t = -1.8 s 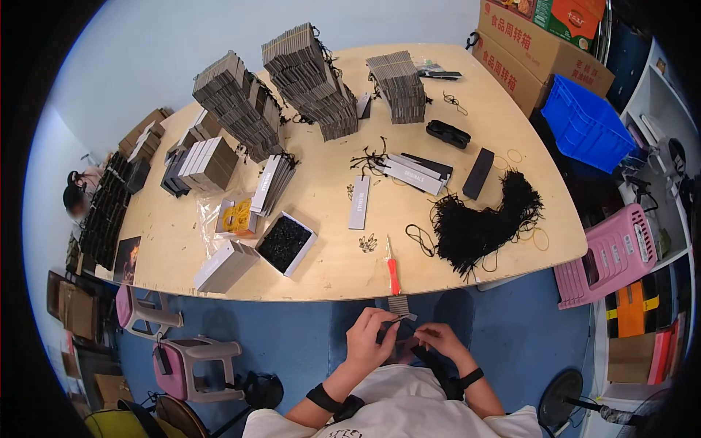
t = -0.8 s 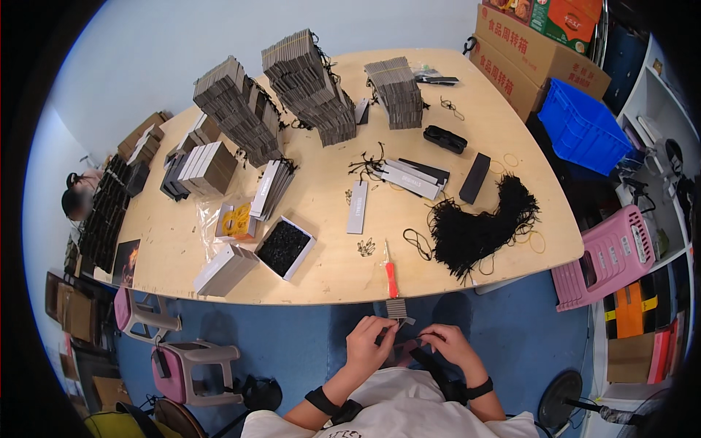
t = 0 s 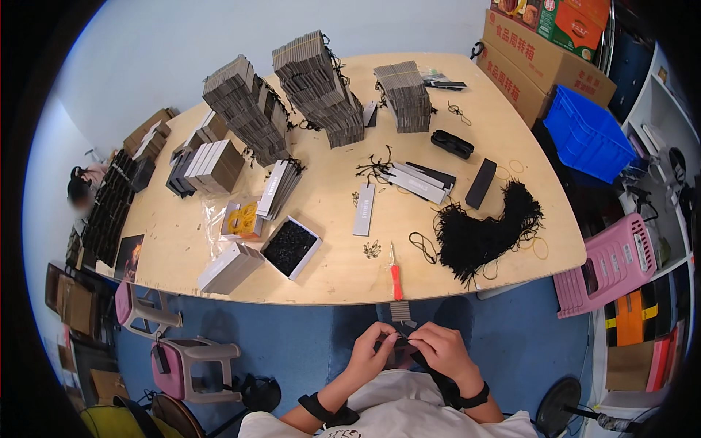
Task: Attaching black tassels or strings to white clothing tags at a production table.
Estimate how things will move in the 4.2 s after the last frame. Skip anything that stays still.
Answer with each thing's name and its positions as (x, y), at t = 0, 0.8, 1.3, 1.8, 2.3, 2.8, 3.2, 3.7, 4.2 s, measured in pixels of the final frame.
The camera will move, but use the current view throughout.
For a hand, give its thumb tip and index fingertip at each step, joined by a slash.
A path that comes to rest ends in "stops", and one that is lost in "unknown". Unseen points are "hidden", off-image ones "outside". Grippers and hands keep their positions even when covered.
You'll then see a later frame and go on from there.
white clothing tag: hidden hidden (406, 363) (408, 338) (379, 257) (411, 194) stops
white clothing tag: (364, 209) (364, 209) (364, 209) (364, 209) (364, 209) (364, 209) (368, 203) (355, 193) (413, 200)
black string: (402, 337) (409, 343) (393, 342) (356, 308) (337, 259) (376, 179) (379, 178) hidden hidden
left hand: (394, 337)/(394, 335) (404, 349)/(407, 345) (382, 324)/(382, 322) (329, 287)/(324, 283) (291, 272)/(285, 263) (350, 291)/(349, 281) (356, 292)/(355, 285) stops
right hand: (414, 340)/(415, 337) (412, 343)/(413, 338) (403, 374)/(398, 360) (417, 349)/(411, 350) (413, 258)/(415, 262) (435, 197)/(444, 186) (361, 225)/(369, 221) (377, 201)/(384, 199) (440, 197)/(446, 198)

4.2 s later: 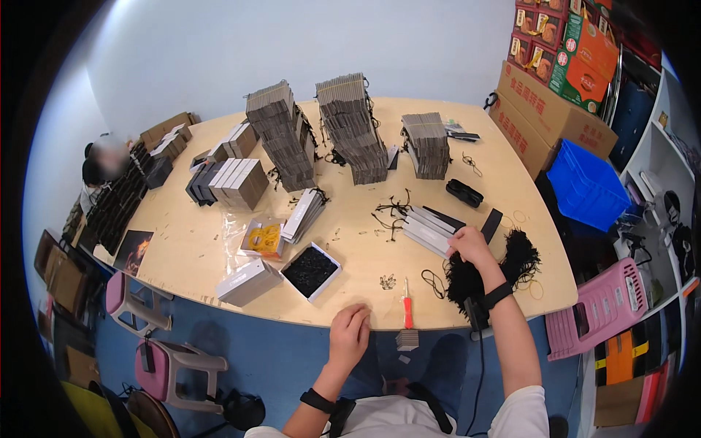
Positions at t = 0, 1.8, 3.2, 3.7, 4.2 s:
black string: (433, 283) (424, 348) (432, 346) (437, 338) (439, 348)
left hand: (366, 320)/(367, 312) (365, 321)/(367, 310) (400, 358)/(401, 352) (401, 353)/(403, 346) (397, 352)/(401, 346)
right hand: (449, 241)/(454, 242) (440, 345)/(434, 340) (461, 337)/(458, 337) (474, 328)/(471, 328) (476, 347)/(476, 346)

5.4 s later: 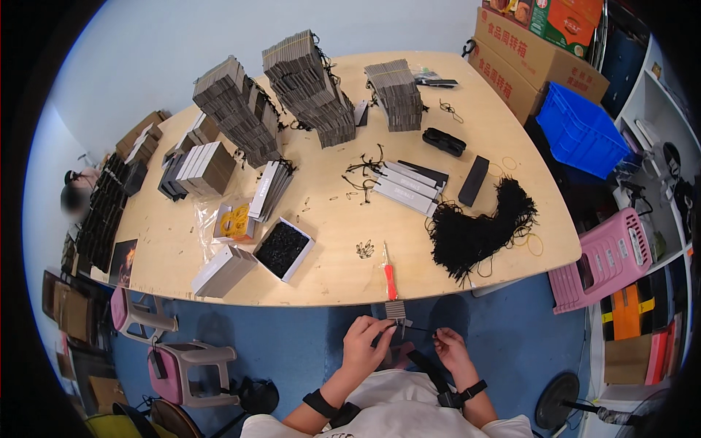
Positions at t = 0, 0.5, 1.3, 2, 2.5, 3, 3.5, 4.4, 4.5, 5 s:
white clothing tag: hidden hidden hidden (414, 366) (412, 339) (388, 271) (403, 193) (400, 200) stops
black string: (417, 328) (419, 326) (416, 342) (401, 348) (342, 304) (312, 272) (364, 198) stops
black string: hidden hidden hidden hidden hidden hidden hidden (468, 219) (467, 216) (418, 244)
left hand: (390, 330)/(390, 323) (392, 329)/(393, 325) (407, 352)/(413, 346) (385, 332)/(385, 329) (310, 285)/(306, 286) (264, 279)/(262, 278) (349, 306)/(348, 298) (361, 273)/(356, 267) (360, 272)/(355, 266) (360, 266)/(357, 257)
right hand: (439, 331)/(439, 332) (444, 329)/(441, 328) (419, 343)/(417, 339) (409, 374)/(404, 365) (424, 353)/(414, 350) (417, 270)/(418, 275) (421, 200)/(420, 192) (473, 224)/(479, 221) (471, 221)/(478, 219) (435, 245)/(437, 245)

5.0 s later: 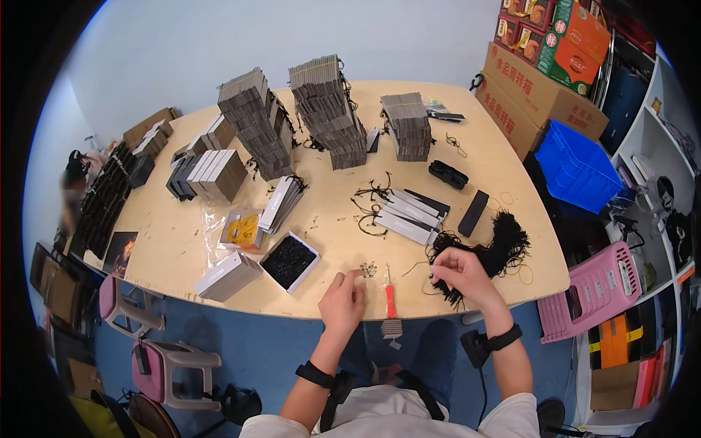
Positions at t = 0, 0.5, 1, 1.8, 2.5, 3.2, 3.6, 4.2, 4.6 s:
black string: (418, 267) (419, 285) (411, 289) (376, 286) (374, 282) (373, 281) (373, 281) (367, 284) (379, 283)
right hand: (433, 270)/(435, 269) (428, 278)/(433, 278) (423, 285)/(427, 282) (382, 285)/(385, 282) (377, 281)/(380, 280) (375, 282)/(379, 281) (375, 282)/(378, 280) (367, 282)/(368, 280) (407, 279)/(400, 284)

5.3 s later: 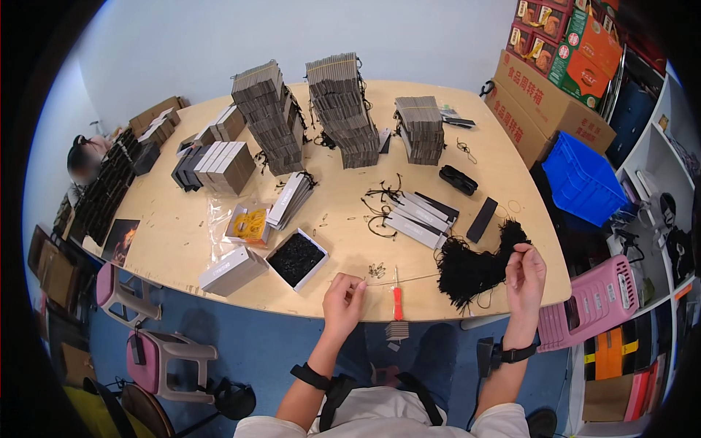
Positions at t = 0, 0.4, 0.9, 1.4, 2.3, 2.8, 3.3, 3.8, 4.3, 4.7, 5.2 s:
black string: (433, 275) (392, 319) (403, 326) (413, 339) (414, 355) (415, 353) (413, 350) (405, 342) (407, 338) (403, 336) (405, 344)
left hand: (363, 283)/(360, 286) (383, 309)/(384, 305) (401, 328)/(404, 321) (407, 341)/(408, 339) (408, 357)/(416, 361) (408, 355)/(416, 361) (408, 353)/(416, 358) (400, 341)/(397, 335) (398, 342)/(395, 339) (396, 338)/(399, 333) (401, 344)/(406, 346)
right hand: (527, 250)/(515, 245) (404, 323)/(407, 318) (404, 328)/(407, 323) (417, 344)/(416, 334) (419, 353)/(417, 349) (421, 350)/(416, 347) (418, 348)/(418, 343) (412, 340)/(411, 338) (418, 337)/(417, 333) (409, 341)/(413, 336) (408, 343)/(412, 339)

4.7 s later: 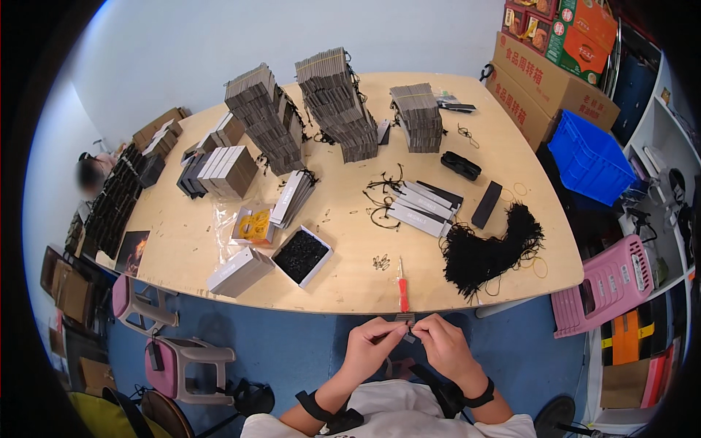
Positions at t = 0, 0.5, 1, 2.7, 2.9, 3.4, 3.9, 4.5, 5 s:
black string: (410, 327) (413, 335) (408, 336) (408, 332) (409, 332) (414, 331) (418, 333) (418, 337) (421, 341)
left hand: (403, 329)/(406, 324) (408, 335)/(414, 338) (400, 333)/(405, 336) (404, 329)/(405, 332) (405, 327)/(406, 333) (406, 331)/(409, 333) (408, 337)/(414, 334) (407, 341)/(414, 341) (412, 340)/(419, 343)
right hand: (417, 332)/(420, 327) (415, 335)/(419, 330) (417, 339)/(416, 331) (419, 339)/(415, 326) (420, 339)/(415, 324) (420, 338)/(420, 329) (424, 338)/(423, 332) (426, 341)/(422, 335) (433, 344)/(426, 336)

